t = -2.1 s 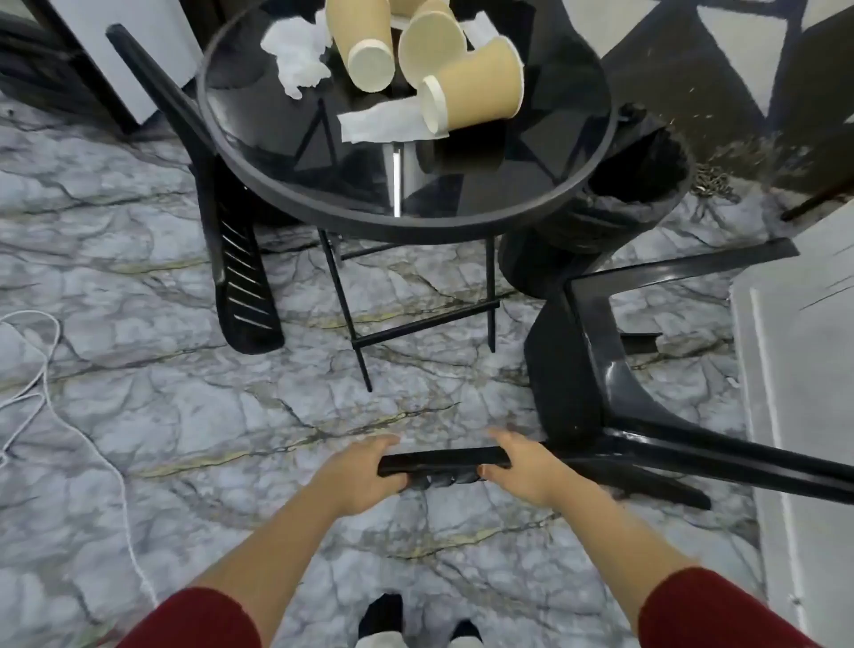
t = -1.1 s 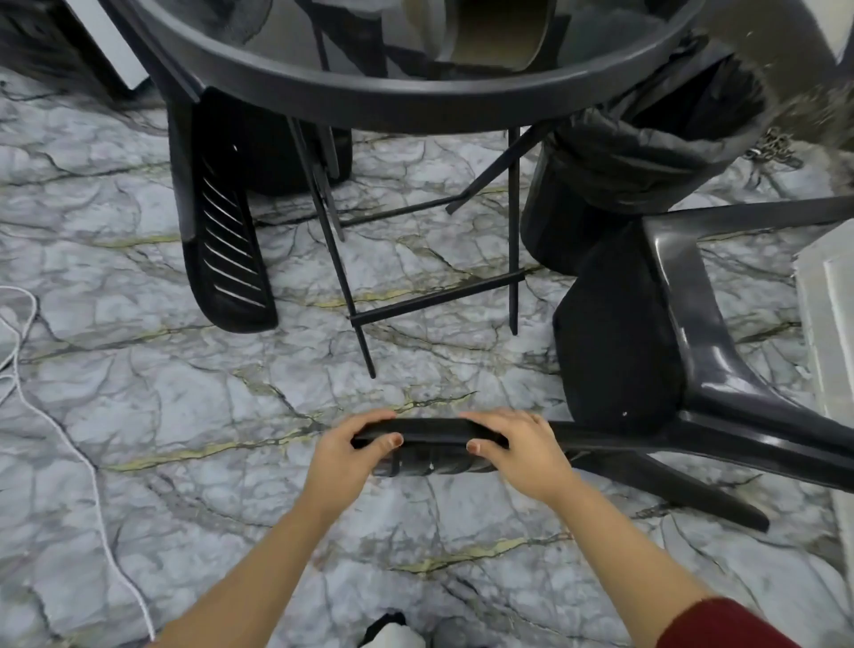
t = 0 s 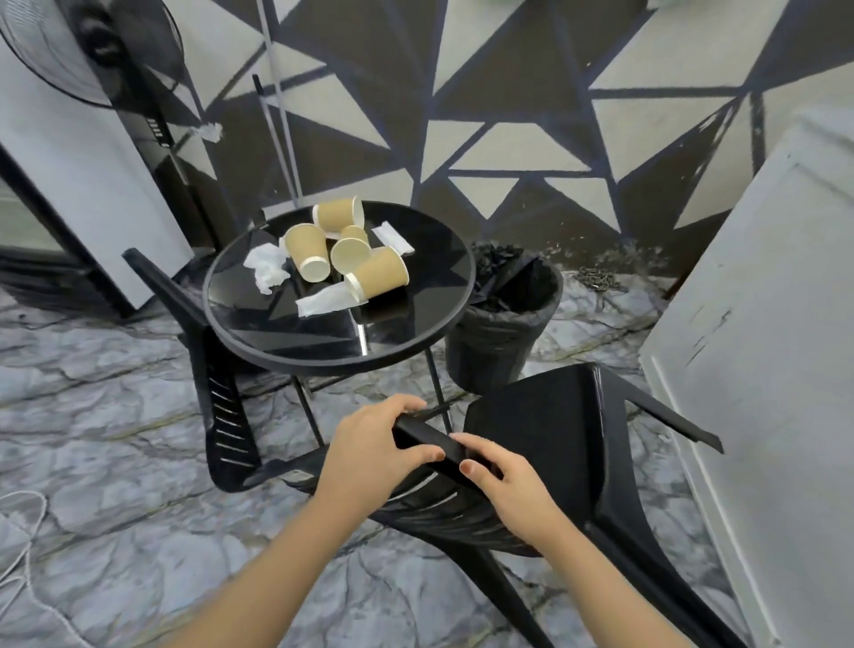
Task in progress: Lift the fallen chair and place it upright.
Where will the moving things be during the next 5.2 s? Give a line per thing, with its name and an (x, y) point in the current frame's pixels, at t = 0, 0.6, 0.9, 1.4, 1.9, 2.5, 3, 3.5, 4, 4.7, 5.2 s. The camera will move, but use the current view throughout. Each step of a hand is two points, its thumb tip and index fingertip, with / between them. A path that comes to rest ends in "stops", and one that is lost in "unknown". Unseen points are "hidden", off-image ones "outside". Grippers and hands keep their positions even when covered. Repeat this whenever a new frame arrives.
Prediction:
black plastic chair: (514, 481) (527, 522) (570, 563) (608, 581) (605, 556) (766, 539) (755, 518) (595, 440) (568, 396) (614, 389) (615, 394)
left hand: (445, 448)/(432, 406) (479, 539)/(466, 454) (571, 590)/(549, 461) (416, 566)/(439, 533) (425, 548)/(435, 508) (591, 449)/(585, 435) (572, 404)/(541, 393) (445, 394)/(414, 387) (504, 416)/(458, 413) (570, 408)/(514, 407) (569, 415)/(514, 427)
right hand: (460, 461)/(448, 437) (548, 475)/(536, 435) (558, 476)/(560, 439) (731, 555)/(721, 491) (838, 572)/(792, 484) outside outside (736, 308)/(713, 297) (631, 282)/(654, 280) (685, 320)/(670, 310) (696, 293)/(660, 288)

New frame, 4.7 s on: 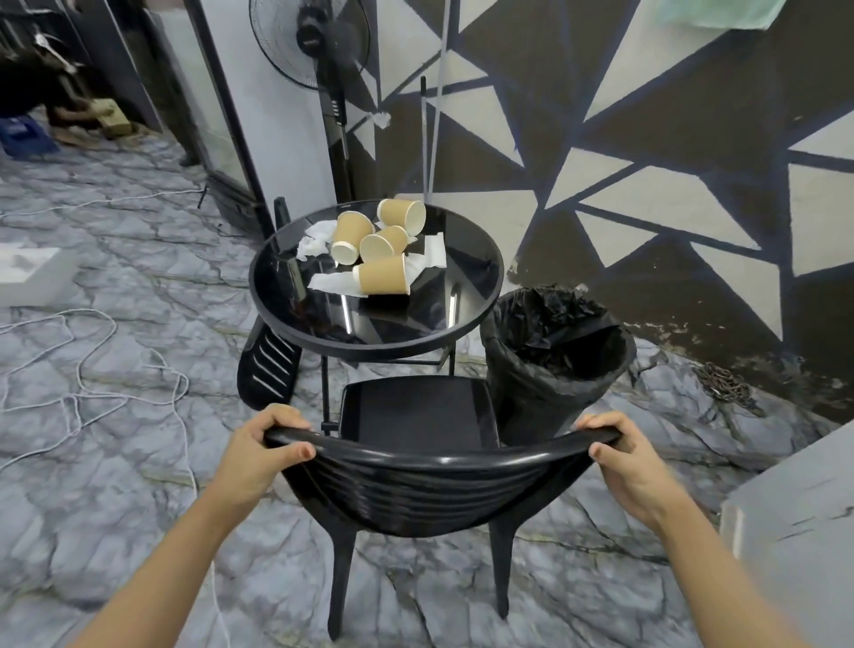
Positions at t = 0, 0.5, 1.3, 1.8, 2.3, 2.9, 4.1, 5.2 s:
black plastic chair: (420, 474) (421, 481) (426, 490) (421, 497) (484, 441) stops
left hand: (316, 458)/(307, 434) (336, 469)/(308, 454) (336, 477)/(319, 457) (323, 496)/(314, 425) (129, 557)/(111, 526) outside (3, 359)/(5, 351) (59, 239)/(66, 238)
right hand: (582, 451)/(589, 434) (598, 425)/(585, 402) (606, 449)/(603, 422) (567, 395)/(575, 379) (153, 536)/(158, 485) (38, 581)/(81, 522) (52, 356)/(82, 338) (98, 244)/(123, 246)

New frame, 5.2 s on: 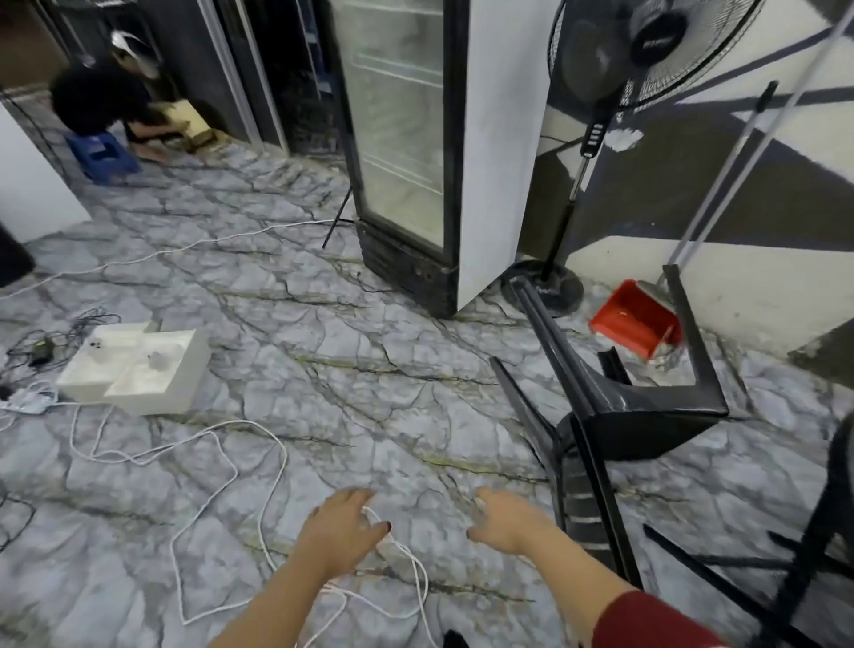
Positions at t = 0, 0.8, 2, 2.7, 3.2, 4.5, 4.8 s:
black plastic chair: (607, 421) (607, 421) (590, 422) (598, 424) (603, 401) (573, 318) (573, 306)
left hand: (389, 518)/(372, 485) (448, 349)/(456, 338) (608, 484)/(621, 488) (620, 489)/(629, 509) (624, 451)/(647, 460) (599, 241)/(610, 239) (600, 266)/(625, 273)
right hand: (464, 528)/(475, 497) (492, 390)/(522, 392) (621, 514)/(654, 534) (626, 522)/(646, 535) (704, 544)/(727, 579) (608, 335)/(614, 305) (604, 289)/(618, 272)

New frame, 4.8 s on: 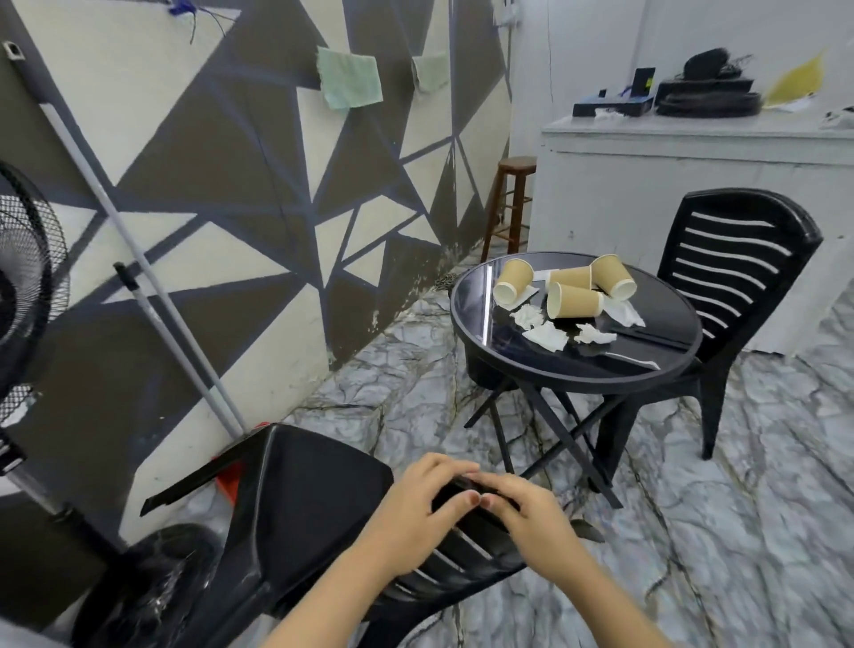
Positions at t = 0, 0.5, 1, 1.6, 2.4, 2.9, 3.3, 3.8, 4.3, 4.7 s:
black plastic chair: (347, 541) (363, 523) (350, 516) (262, 604) (314, 554) (245, 521) (234, 458) (354, 378) (404, 327) (395, 313)
left hand: (477, 489)/(487, 463) (423, 464)/(433, 456) (314, 461)/(320, 447) (148, 594)/(142, 573) (184, 589)/(131, 565) (98, 551)/(69, 531) (119, 407)/(115, 393) (285, 319)/(288, 313) (368, 279)/(381, 281) (378, 266)/(393, 269)
right hand: (478, 493)/(458, 470) (501, 495)/(482, 477) (447, 458)/(427, 444) (410, 502)/(391, 480) (448, 458)/(427, 428) (391, 433)/(397, 419) (372, 399)/(397, 397) (458, 366)/(491, 365) (474, 342)/(525, 364) (423, 342)/(471, 368)

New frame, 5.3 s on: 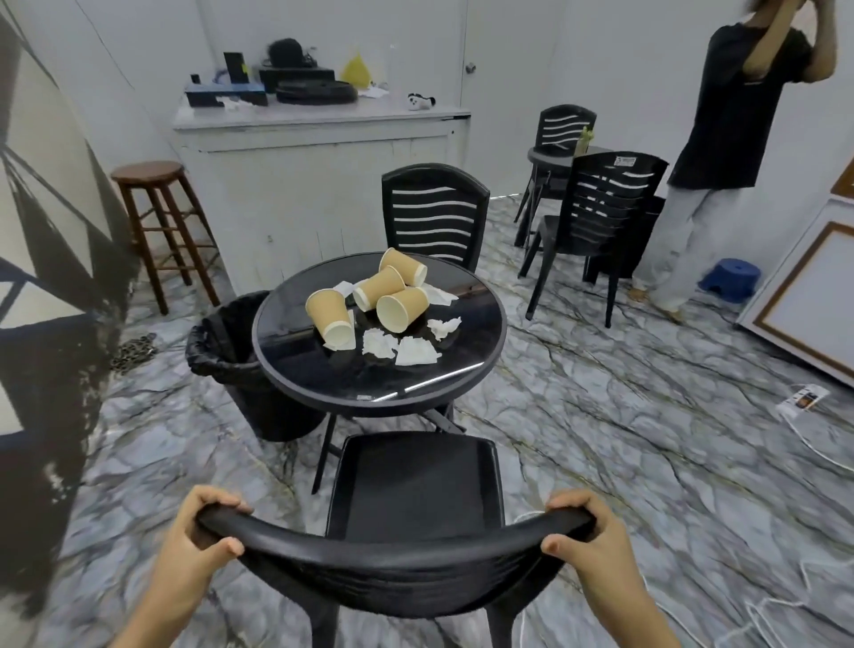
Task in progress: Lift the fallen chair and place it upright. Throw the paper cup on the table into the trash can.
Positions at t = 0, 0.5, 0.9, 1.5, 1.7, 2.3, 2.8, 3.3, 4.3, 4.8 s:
black plastic chair: (414, 548) (425, 555) (410, 549) (423, 556) (424, 557) (414, 556) (324, 435) stops
left hand: (236, 547)/(235, 505) (296, 562)/(281, 518) (252, 541)/(251, 496) (277, 569)/(264, 524) (277, 575)/(268, 530) (280, 570)/(274, 515) (101, 565)/(102, 536) outside (61, 508)/(40, 484) (43, 467)/(43, 441)
right hand: (531, 564)/(544, 515) (589, 573)/(589, 526) (527, 576)/(551, 535) (572, 574)/(573, 529) (561, 559)/(576, 537) (569, 583)/(557, 515) (188, 505)/(187, 443) (93, 556)/(101, 484) (140, 484)/(153, 442) (123, 447)/(149, 410)

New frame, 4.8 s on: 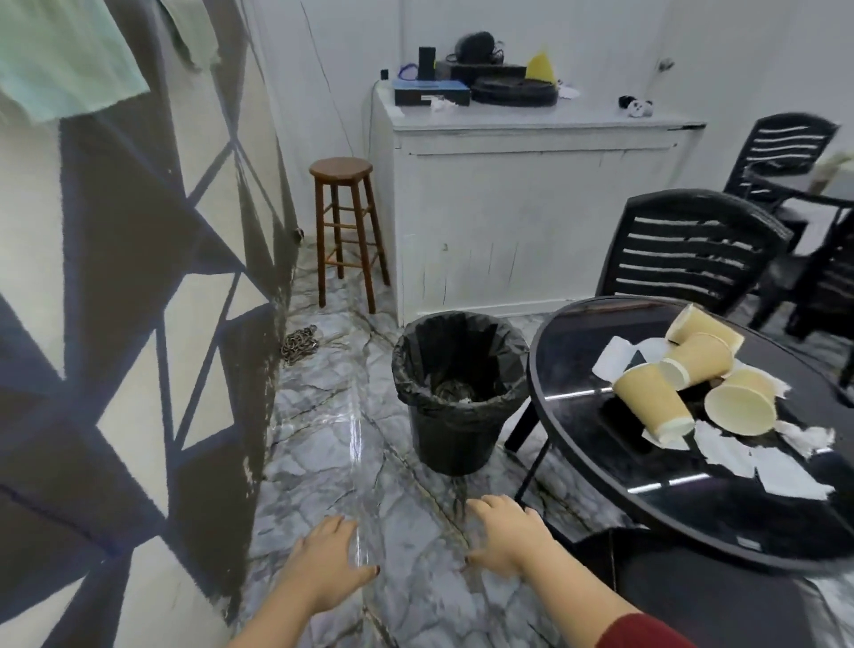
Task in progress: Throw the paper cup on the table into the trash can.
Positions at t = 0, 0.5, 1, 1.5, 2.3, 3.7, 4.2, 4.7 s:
brown paper cup: (653, 401) (653, 401) (653, 401) (653, 401) (653, 401) (671, 382) (574, 323) (442, 299)
brown paper cup: (742, 402) (742, 402) (742, 402) (742, 402) (742, 402) (756, 393) (639, 309) (489, 294)
left hand: (382, 559)/(359, 509) (462, 493)/(455, 450) (594, 441)/(587, 400) (658, 411)/(639, 349) (723, 402)/(691, 351) (700, 404)/(680, 349) (603, 332)/(573, 289) (459, 295)/(440, 270)
right hand: (464, 553)/(467, 494) (543, 504)/(555, 456) (676, 482)/(699, 446) (715, 460)/(748, 434) (728, 386)/(772, 374) (739, 382)/(782, 363) (627, 309)/(661, 275) (479, 289)/(501, 264)

